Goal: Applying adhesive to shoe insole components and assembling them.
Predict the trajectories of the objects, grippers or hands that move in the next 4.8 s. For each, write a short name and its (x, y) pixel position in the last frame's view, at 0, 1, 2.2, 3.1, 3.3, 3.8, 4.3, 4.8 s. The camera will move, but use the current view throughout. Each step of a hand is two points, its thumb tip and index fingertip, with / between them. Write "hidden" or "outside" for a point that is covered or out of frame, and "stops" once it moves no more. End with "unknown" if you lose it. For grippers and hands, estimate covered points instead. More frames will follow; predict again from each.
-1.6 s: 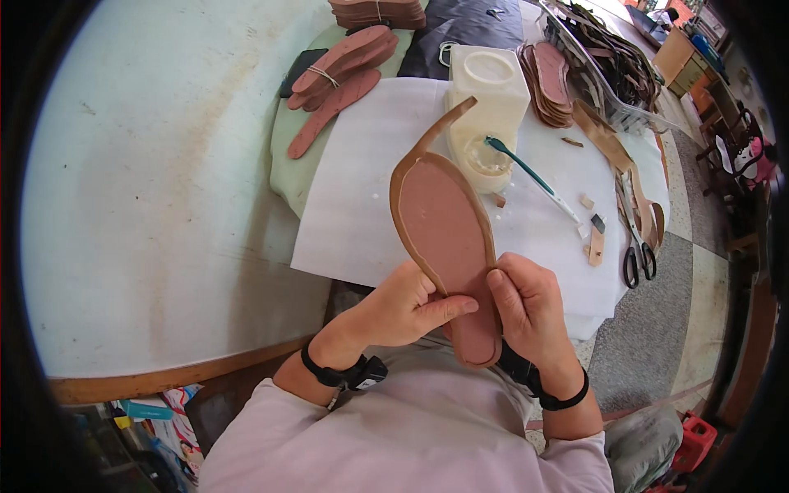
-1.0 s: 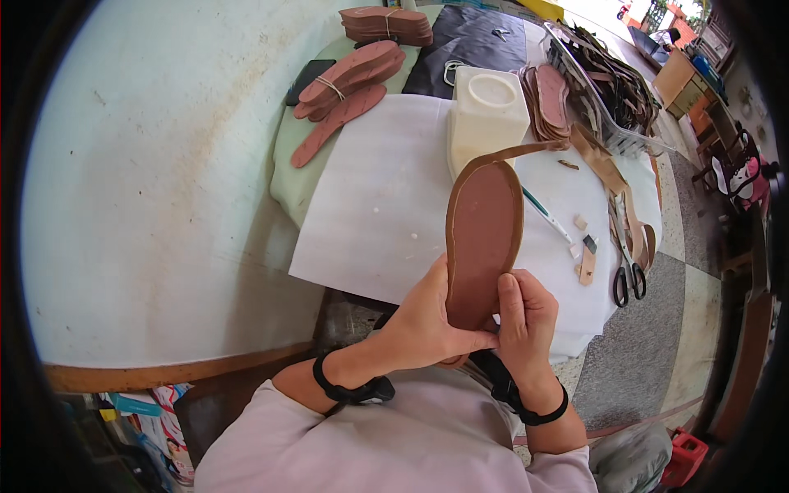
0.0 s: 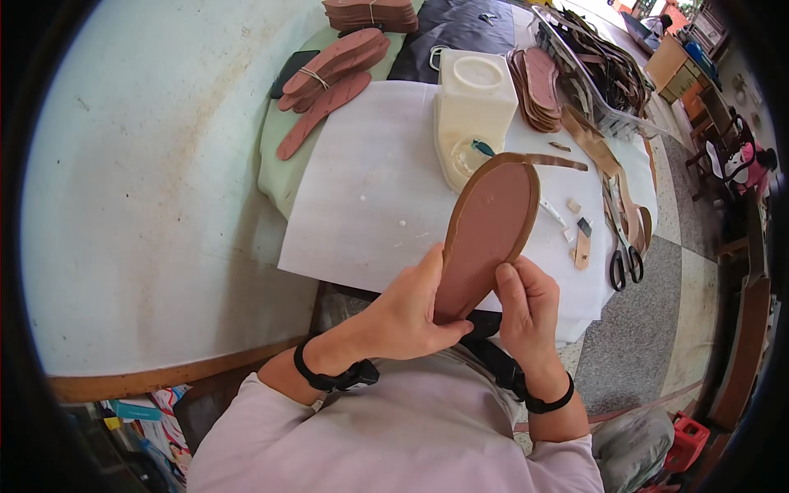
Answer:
pink insole with tan edge strip: (478, 256) (483, 257) (506, 297) (506, 267) (509, 264) (516, 263) (508, 265) (533, 262)
left hand: (462, 326)/(474, 244) (472, 326)/(480, 249) (472, 352)/(493, 280) (482, 261)/(481, 264) (485, 271)/(484, 274) (487, 293)/(481, 297) (487, 278)/(484, 280) (502, 296)/(492, 304)
right hand: (501, 265)/(492, 283) (495, 282)/(480, 283) (573, 247)/(550, 268) (522, 273)/(498, 274) (528, 271)/(504, 269) (536, 272)/(512, 271) (524, 270)/(504, 275) (554, 267)/(529, 270)

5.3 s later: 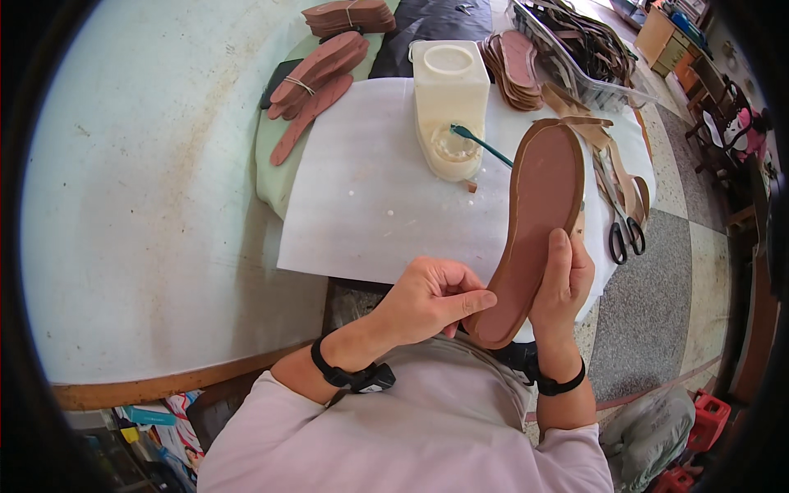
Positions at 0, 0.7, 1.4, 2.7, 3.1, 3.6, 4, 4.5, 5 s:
pink insole with tan edge strip: (535, 232) (558, 222) (543, 220) (372, 190) (372, 200) (449, 219) (464, 231) (453, 222) (466, 233)
left hand: (491, 297)/(485, 305) (493, 291)/(506, 284) (488, 320)/(499, 292) (397, 269)/(431, 192) (416, 247)/(427, 213) (468, 274)/(473, 274) (476, 291)/(479, 288) (469, 285)/(472, 282) (469, 307)/(471, 300)
right hand: (560, 229)/(537, 248) (579, 215)/(557, 216) (565, 220)/(545, 236) (443, 279)/(446, 283) (444, 281)/(443, 289) (479, 246)/(472, 247) (488, 241)/(484, 251) (477, 246)/(476, 258) (500, 237)/(495, 253)

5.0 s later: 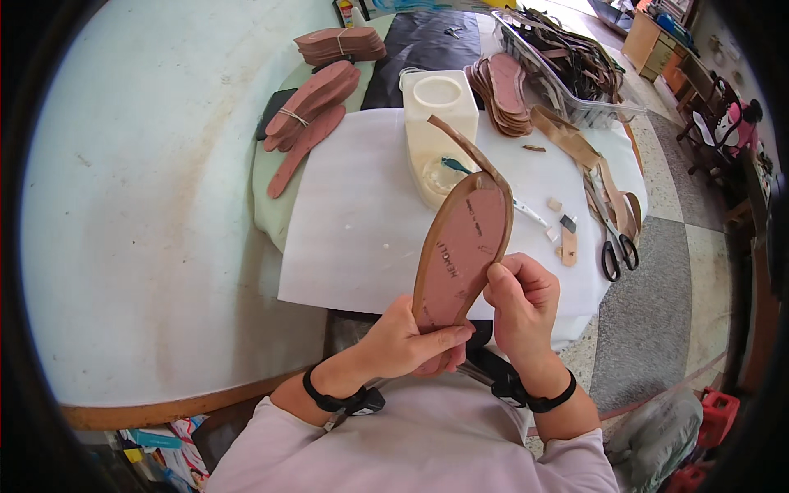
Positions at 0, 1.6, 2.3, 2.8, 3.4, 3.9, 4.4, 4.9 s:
pink insole with tan edge strip: (459, 265) (461, 296) (496, 263) (496, 269) (491, 266) (512, 257) (529, 246) (537, 244)
left hand: (464, 335)/(466, 328) (454, 353)/(451, 353) (450, 302)/(458, 292) (459, 303)/(462, 301) (459, 285)/(455, 302) (466, 303)/(467, 307) (472, 319)/(472, 320) (479, 319)/(482, 311)
right hand: (492, 268)/(487, 283) (533, 240)/(519, 252) (522, 253)/(505, 265) (518, 260)/(504, 267) (512, 262)/(497, 267) (537, 251)/(520, 254) (557, 240)/(541, 247) (563, 232)/(548, 241)

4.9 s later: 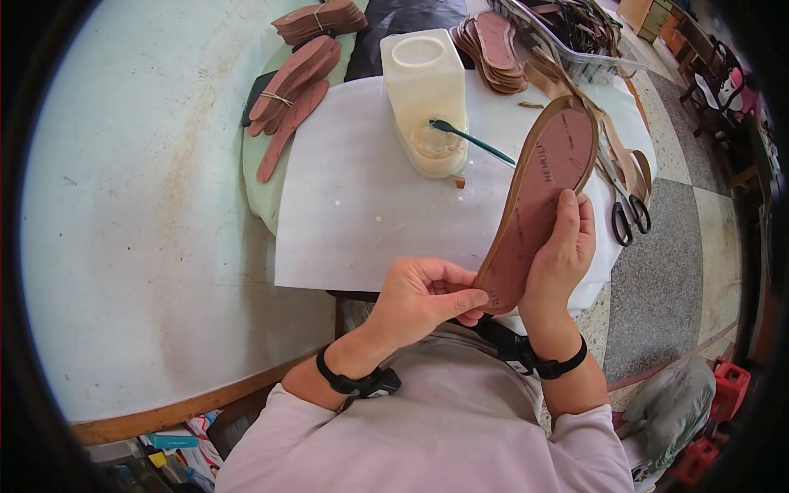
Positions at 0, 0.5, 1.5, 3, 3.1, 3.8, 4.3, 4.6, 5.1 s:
pink insole with tan edge strip: (540, 207) (493, 226) (513, 20) (501, 44) stops
left hand: (482, 292)/(485, 283) (465, 267)/(471, 225) (297, 208)/(317, 190) (287, 174)/(267, 163) (287, 174)/(266, 163) (281, 172)/(263, 163) (280, 174)/(261, 165) (280, 174)/(262, 164) (283, 170)/(262, 157)
right hand: (568, 193)/(552, 204) (514, 217)/(506, 233) (580, 56)/(564, 70) (565, 155)/(567, 133) (566, 172)/(567, 148) (541, 205)/(551, 180) stops

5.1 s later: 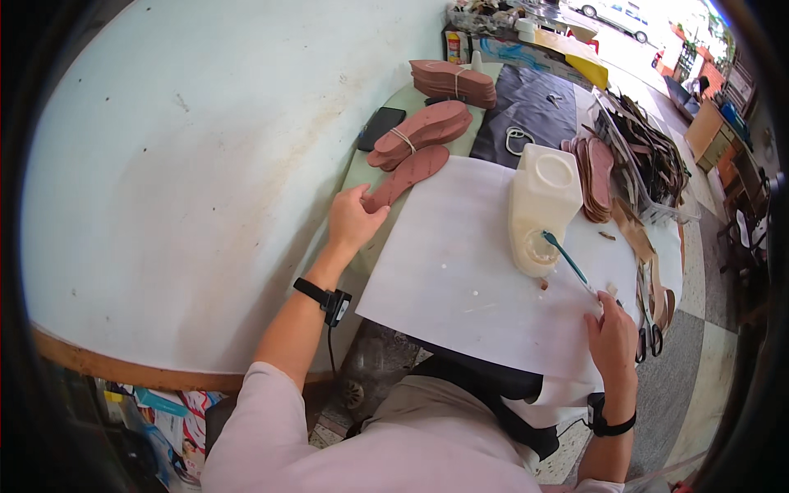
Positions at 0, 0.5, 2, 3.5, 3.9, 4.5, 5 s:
plain pink insole: (404, 177) (400, 183) (395, 167) (527, 337) (535, 335) (428, 232) (422, 234)
teal and white toothbrush: (573, 266) (573, 266) (573, 266) (585, 264) (586, 264) (591, 267) (586, 276)
left hand: (385, 207)/(367, 186) (378, 216)/(364, 204) (367, 197)/(370, 203) (486, 340)/(487, 336) (495, 337)/(495, 334) (393, 263)/(391, 257) (403, 264)/(400, 242)
right hand: (592, 319)/(601, 298) (591, 319)/(600, 298) (590, 322)/(600, 298) (614, 287)/(615, 286) (621, 282)/(614, 280) (622, 285)/(615, 285) (614, 315)/(597, 315)

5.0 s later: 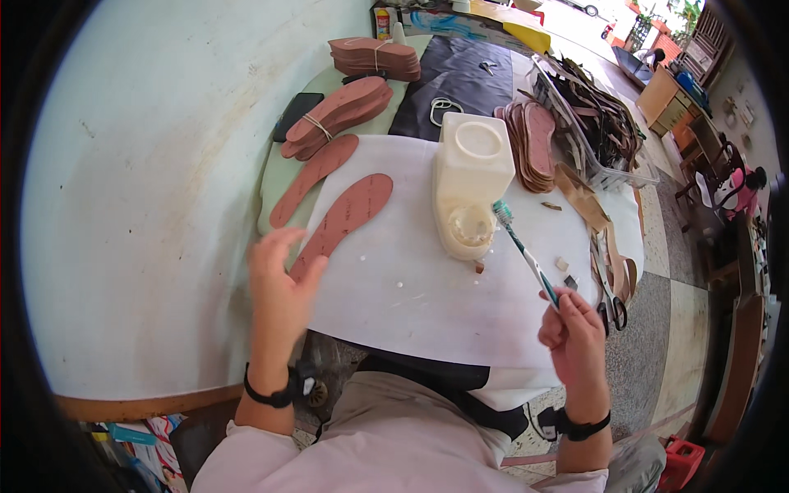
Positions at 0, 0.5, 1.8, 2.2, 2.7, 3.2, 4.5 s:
teal and white toothbrush: (528, 256) (477, 275) (469, 283) (471, 283) (479, 282) (478, 281) (483, 288)
black-handled scissors: (607, 291) (607, 291) (607, 292) (625, 292) (566, 278) (537, 277) (529, 282)
left hand: (318, 261)/(311, 238) (483, 321)/(490, 323) (477, 323)/(469, 320) (478, 324)/(471, 319) (481, 325)/(474, 322) (477, 328)/(474, 325) (477, 339)/(473, 332)
right hand: (567, 294)/(547, 296) (497, 331)/(480, 322) (606, 324)/(626, 298) (614, 321)/(632, 308) (545, 326)/(583, 305) (525, 318)/(557, 304) (514, 317)/(546, 308)

